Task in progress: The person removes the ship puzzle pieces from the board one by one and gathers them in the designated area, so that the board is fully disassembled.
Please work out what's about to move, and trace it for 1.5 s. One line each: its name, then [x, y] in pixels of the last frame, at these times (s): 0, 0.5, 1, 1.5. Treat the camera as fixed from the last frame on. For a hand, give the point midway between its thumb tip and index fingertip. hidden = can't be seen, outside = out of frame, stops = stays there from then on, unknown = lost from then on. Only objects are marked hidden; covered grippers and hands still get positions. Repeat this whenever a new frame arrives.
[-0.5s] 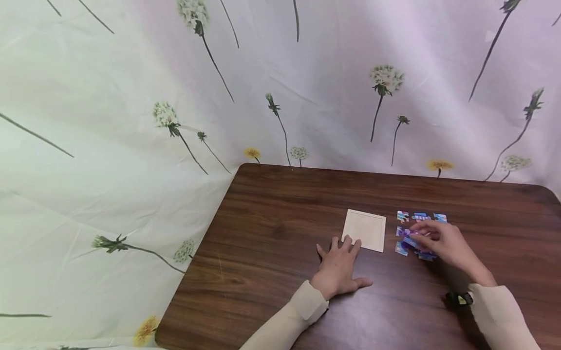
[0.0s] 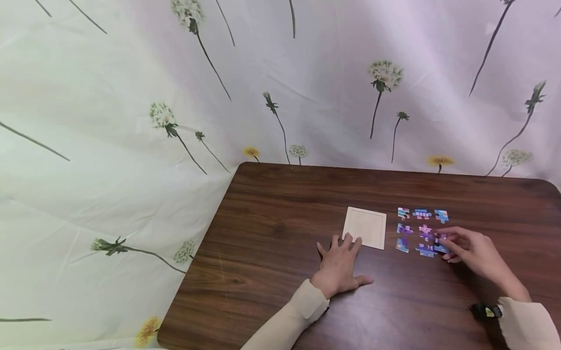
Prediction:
right hand: [427, 236] [437, 246] stops

